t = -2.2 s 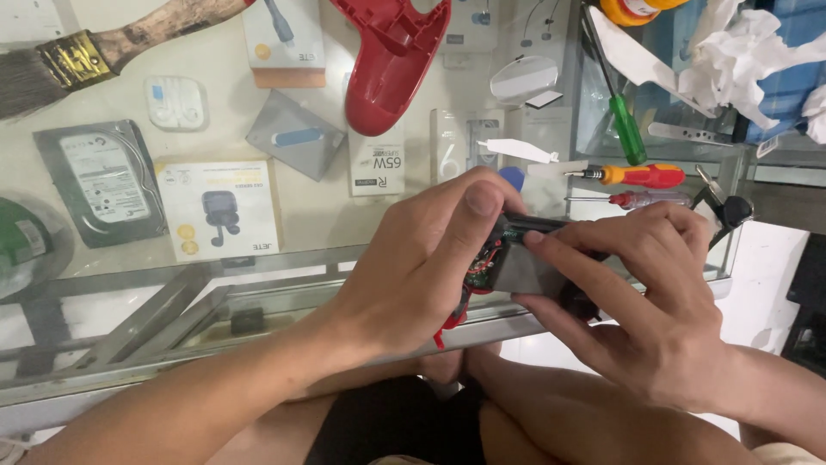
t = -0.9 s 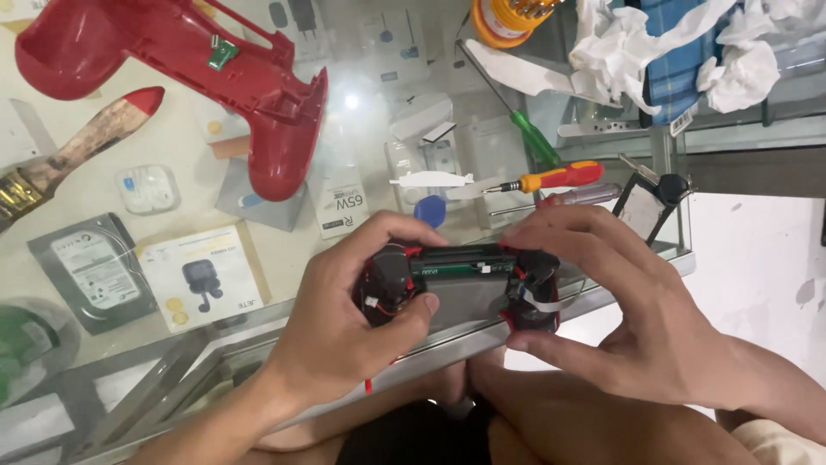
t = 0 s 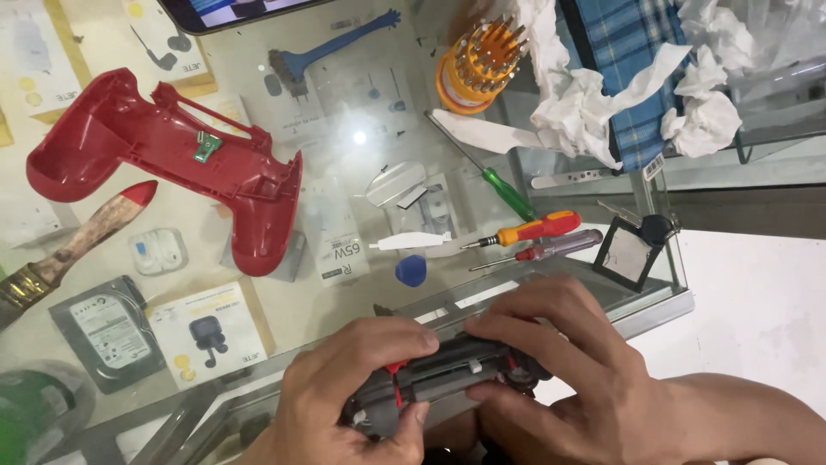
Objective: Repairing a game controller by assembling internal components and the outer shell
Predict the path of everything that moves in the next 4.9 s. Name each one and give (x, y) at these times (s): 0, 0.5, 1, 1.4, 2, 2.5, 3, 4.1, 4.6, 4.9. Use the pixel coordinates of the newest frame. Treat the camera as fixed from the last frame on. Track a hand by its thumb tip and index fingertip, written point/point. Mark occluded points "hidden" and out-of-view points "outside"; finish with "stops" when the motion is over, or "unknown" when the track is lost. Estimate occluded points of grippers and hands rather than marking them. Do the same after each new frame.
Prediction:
red and black game controller body with exposed internals: (445, 381) (451, 376) (454, 379) (444, 370) (434, 356) (422, 336) (405, 344) (440, 374) (434, 375) (433, 372)
clear plastic light guide with white and black tab: (399, 186) (399, 186) (399, 186) (399, 186) (399, 186) (399, 186) (399, 186) (399, 186) (392, 188) (463, 160)
left hand: (422, 395)/(432, 344) (428, 393)/(434, 348) (426, 395)/(435, 354) (421, 389)/(425, 338) (415, 379)/(415, 329) (403, 360)/(395, 317) (388, 357)/(385, 321) (420, 389)/(423, 348) (417, 387)/(415, 353) (416, 386)/(417, 343)
right hand: (481, 389)/(477, 325) (478, 388)/(476, 328) (485, 395)/(477, 335) (479, 377)/(461, 318) (474, 359)/(455, 310) (481, 371)/(475, 277) (439, 388)/(431, 326) (564, 246)/(573, 222) (409, 210)/(406, 191) (480, 167)/(482, 159)

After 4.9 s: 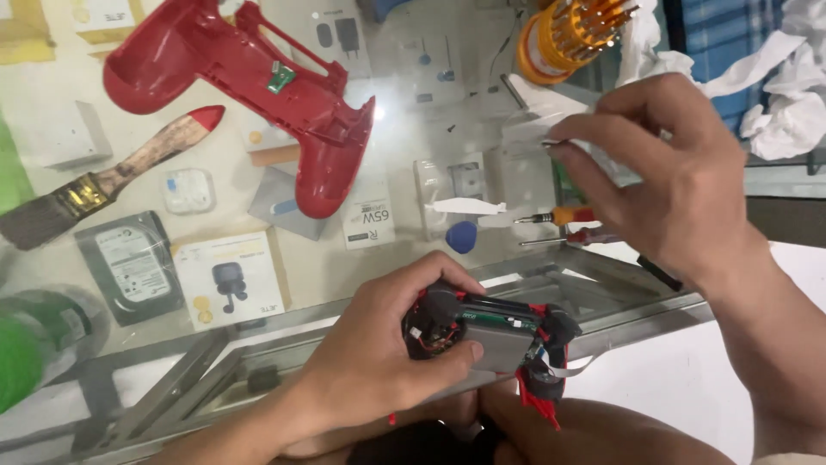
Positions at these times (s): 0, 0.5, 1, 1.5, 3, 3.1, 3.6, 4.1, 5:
red and black game controller body with exposed internals: (490, 336) (494, 342) (490, 313) (470, 316) (472, 302) (474, 303) (482, 301) (479, 306) (489, 303)
left hand: (473, 348)/(475, 306) (468, 357)/(480, 314) (466, 329)/(473, 293) (463, 309)/(464, 292) (466, 313)/(456, 270) (466, 312)/(457, 271) (462, 313)/(459, 270) (462, 315)/(463, 271) (441, 294)/(468, 249)
right hand: (556, 140)/(563, 131) (556, 171)/(562, 149) (560, 328)/(556, 270) (486, 366)/(500, 309) (484, 351)/(496, 289) (485, 349)/(498, 289) (520, 373)/(540, 271) (489, 358)/(504, 298) (510, 312)/(490, 276)

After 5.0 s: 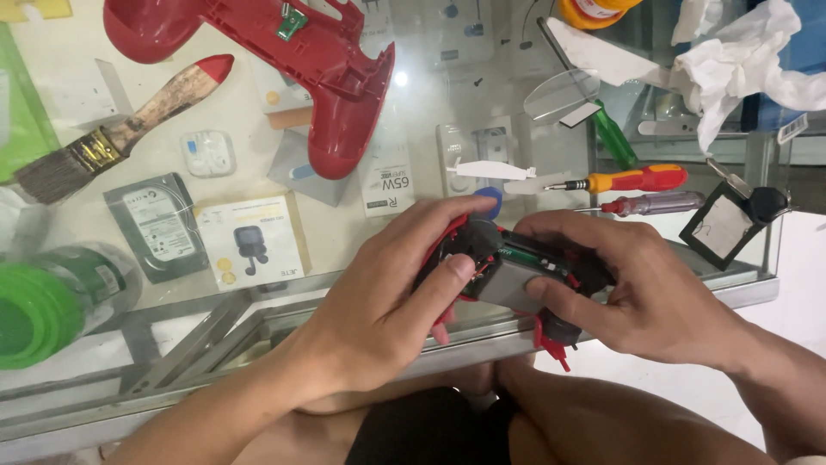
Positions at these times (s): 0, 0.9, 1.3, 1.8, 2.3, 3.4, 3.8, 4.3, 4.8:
left hand: (465, 258)/(497, 211) (441, 249)/(452, 254) (435, 238)/(443, 256) (489, 283)/(482, 289) (470, 267)/(483, 282) (455, 282)/(485, 288) (478, 269)/(489, 292) (454, 271)/(464, 295) (450, 258)/(473, 277)
right hand: (539, 282)/(518, 243) (546, 282)/(528, 247) (548, 280)/(531, 241) (551, 282)/(532, 241) (555, 283)/(538, 236) stops

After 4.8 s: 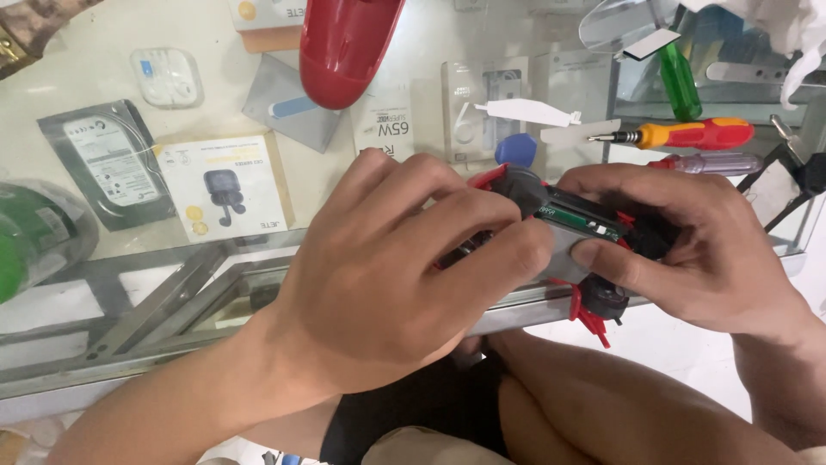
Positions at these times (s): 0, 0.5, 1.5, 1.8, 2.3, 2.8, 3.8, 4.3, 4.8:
red and black game controller body with exposed internals: (565, 235) (564, 236) (560, 236) (554, 237) (555, 241) (555, 245) (548, 252) stops
left hand: (496, 215)/(523, 242) (501, 238)/(551, 267) (515, 230)/(517, 252) (484, 228)/(514, 246) (477, 211)/(498, 250) (491, 227)/(509, 242) (498, 243)/(511, 264) (477, 229)/(495, 264) (482, 219)/(492, 255)
right hand: (584, 247)/(568, 191) (587, 248)/(570, 190) (582, 250)/(565, 193) (576, 249)/(557, 203) (575, 251)/(552, 204) (578, 255)/(551, 212) (569, 259)/(537, 233) (569, 259)/(542, 222) (567, 256)/(538, 215)

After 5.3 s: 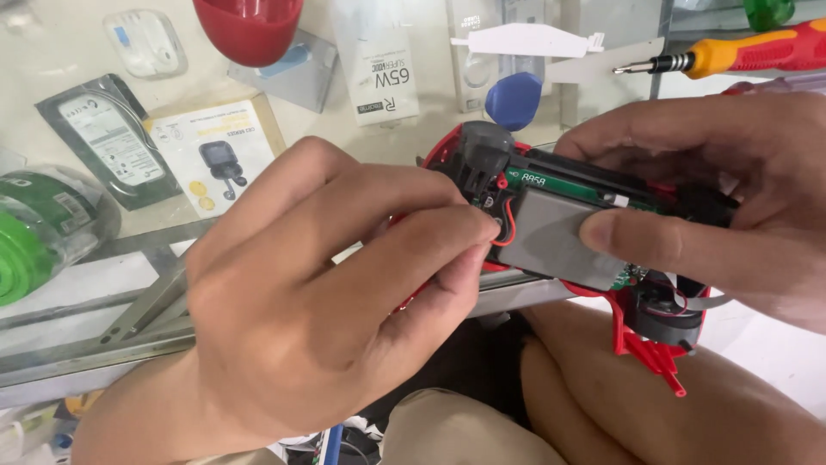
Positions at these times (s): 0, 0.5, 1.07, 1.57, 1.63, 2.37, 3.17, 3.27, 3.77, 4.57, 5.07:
red and black game controller body with exposed internals: (558, 222) (542, 213) (549, 212) (617, 267) (626, 276) (628, 361) (625, 353) (618, 354) (635, 325) (641, 315) (638, 342)
left hand: (450, 188)/(473, 227) (432, 187)/(451, 228) (460, 199)/(463, 219) (489, 320)/(468, 133) (499, 349)/(522, 169) (490, 381)/(567, 300) (508, 412)/(562, 309) (500, 404)/(550, 306) (527, 392)/(560, 225) (562, 424)/(562, 411) outside/(542, 417)

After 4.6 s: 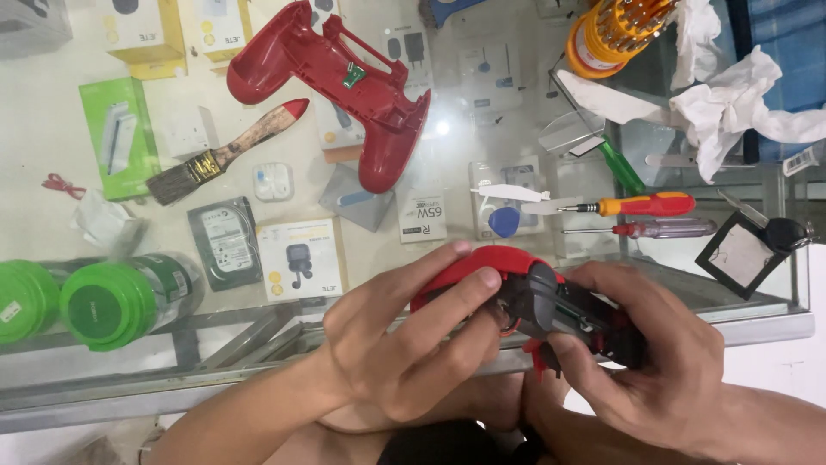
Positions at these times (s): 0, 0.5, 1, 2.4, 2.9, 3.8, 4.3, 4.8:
red and black game controller body with exposed internals: (542, 305) (541, 316) (535, 319) (541, 320) (532, 321) (521, 280) (516, 290) (524, 283)
left hand: (490, 307)/(494, 314) (497, 342)/(490, 328) (486, 323)/(475, 333) (492, 341)/(489, 328) (495, 336)/(478, 343) (505, 310)/(489, 221) (503, 314)/(501, 240) (503, 306)/(502, 258)
right hand: (564, 328)/(575, 283) (563, 345)/(577, 292) (553, 360)/(578, 292) (562, 349)/(581, 292) (556, 349)/(576, 297) (548, 304)/(558, 256) (535, 319)/(535, 269) (543, 304)/(546, 248)

